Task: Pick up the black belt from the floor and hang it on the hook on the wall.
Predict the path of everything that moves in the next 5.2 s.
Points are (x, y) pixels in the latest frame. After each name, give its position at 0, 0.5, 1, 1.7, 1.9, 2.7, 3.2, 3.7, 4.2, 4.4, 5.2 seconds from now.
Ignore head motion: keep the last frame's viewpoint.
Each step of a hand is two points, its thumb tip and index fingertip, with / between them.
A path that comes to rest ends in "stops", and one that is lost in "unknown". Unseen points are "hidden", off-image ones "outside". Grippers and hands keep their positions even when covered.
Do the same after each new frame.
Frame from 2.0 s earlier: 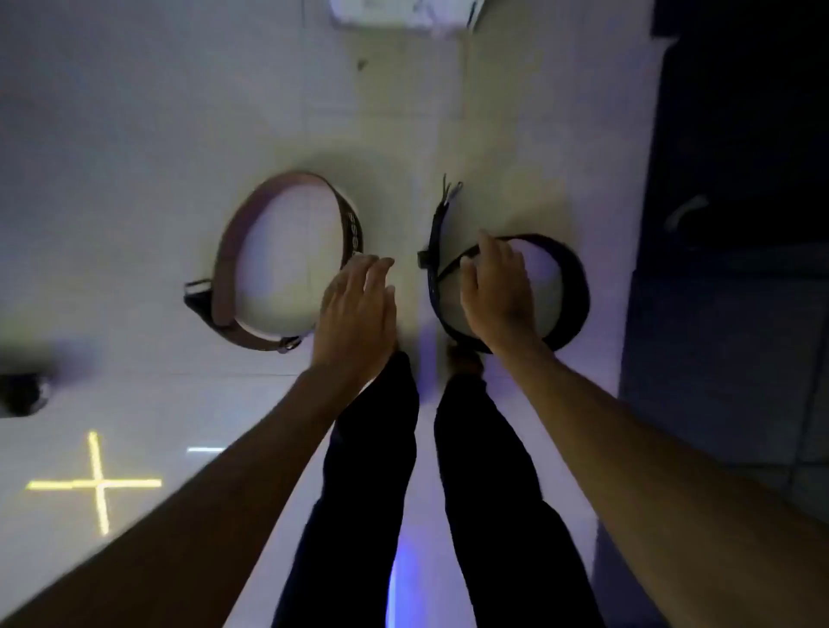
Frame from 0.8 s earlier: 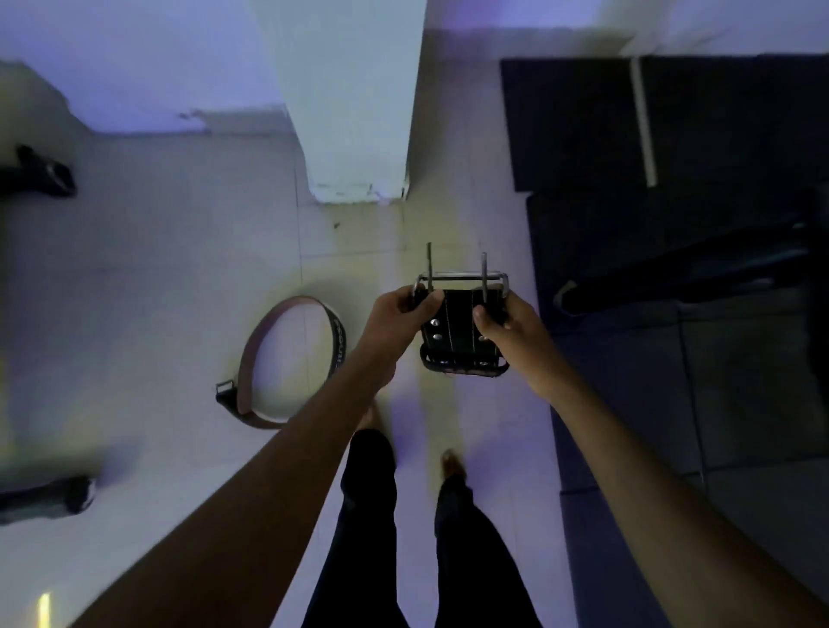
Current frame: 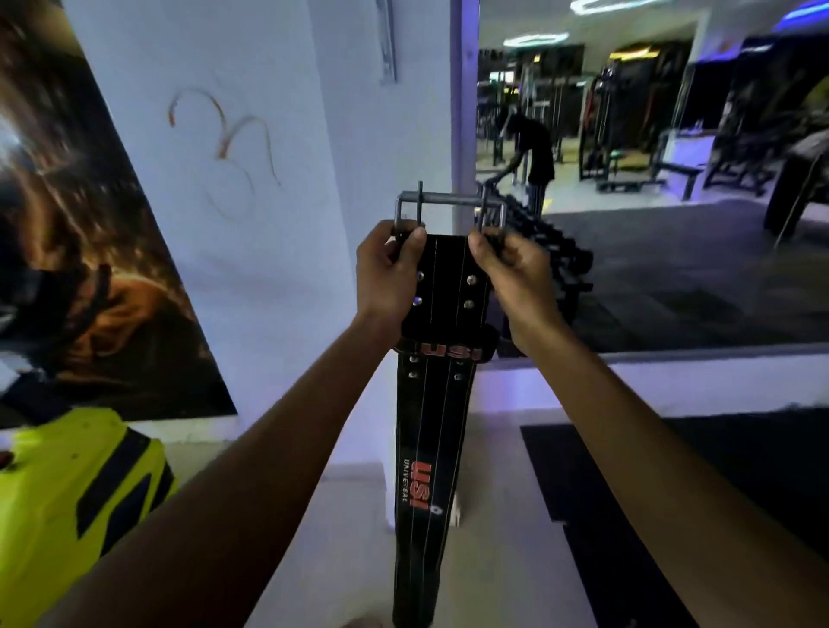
black USI weightlifting belt: (426, 453) (406, 344) (426, 311) (427, 299) (427, 294) (434, 297) (441, 316) (445, 324) (441, 336) (443, 323) (430, 278)
left hand: (417, 233)/(421, 237) outside outside outside outside (362, 30)/(384, 123) (428, 347)/(424, 359) (438, 373)/(438, 377) (386, 41)/outside (399, 33)/outside (393, 66)/(393, 71)
right hand: (469, 242)/(466, 241) (435, 157)/(443, 131) (429, 366)/(437, 355) (437, 379)/(443, 370) (459, 220)/(465, 212) outside outside outside (473, 40)/(510, 34) (479, 25)/(495, 4) (446, 51)/(448, 38)

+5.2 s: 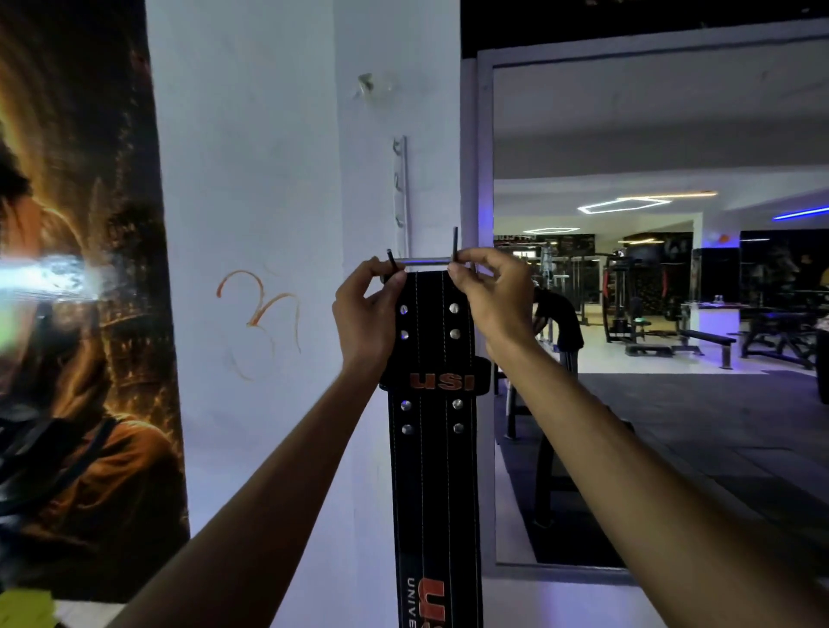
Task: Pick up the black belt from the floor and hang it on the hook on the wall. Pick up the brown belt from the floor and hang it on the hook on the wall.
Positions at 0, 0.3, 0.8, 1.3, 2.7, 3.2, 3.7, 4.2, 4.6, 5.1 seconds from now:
black USI weightlifting belt: (437, 479) (429, 450) (411, 423) (423, 414) (423, 450) stops
left hand: (394, 281)/(395, 284) (385, 270)/(386, 270) (378, 264)/(376, 260) (385, 262)/(377, 256) (375, 340)/(361, 321) (316, 622)/(305, 585) outside outside outside outside
right hand: (449, 270)/(451, 259) (431, 263)/(435, 253) (411, 265)/(413, 256) (414, 262)/(416, 253) (417, 344)/(418, 322) outside/(395, 593) outside outside outside outside

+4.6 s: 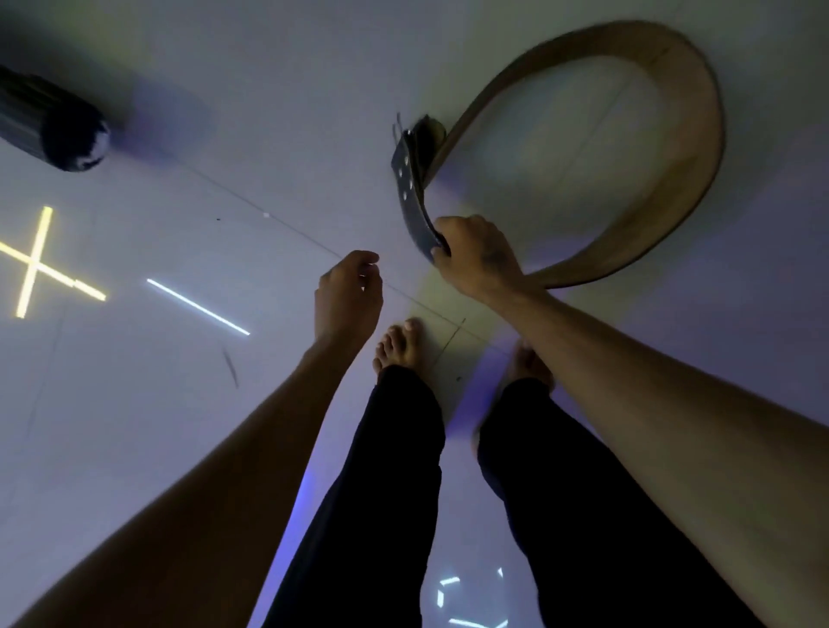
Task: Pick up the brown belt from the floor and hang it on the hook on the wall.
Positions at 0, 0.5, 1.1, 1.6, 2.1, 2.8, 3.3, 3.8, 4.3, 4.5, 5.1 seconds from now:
brown and black Rishi Fitness belt: (686, 142) (743, 174) hidden hidden hidden hidden hidden hidden hidden hidden hidden
right hand: (439, 248)/(444, 244) outside unknown

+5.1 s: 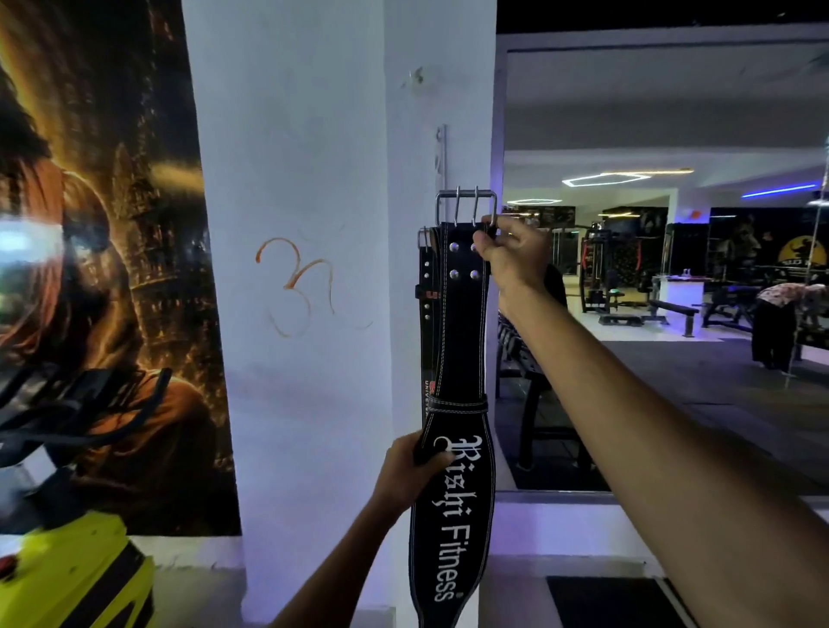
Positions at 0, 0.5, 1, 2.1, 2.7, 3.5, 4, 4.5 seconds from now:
brown and black Rishi Fitness belt: (456, 447) (469, 447) (462, 474) (477, 466) (465, 380) (441, 298) stops
left hand: (453, 458)/(448, 459) (458, 481)/(450, 481) (439, 282)/(431, 280) (460, 272)/(469, 260) (450, 228)/(450, 224) (435, 176)/(424, 168) (439, 170)/(426, 160) (439, 174)/(434, 171)
right hand: (477, 241)/(485, 225) (495, 242)/(504, 223) (485, 270)/(504, 249) (489, 265)/(490, 252) (471, 220)/(476, 215) (446, 174)/(455, 169) stops

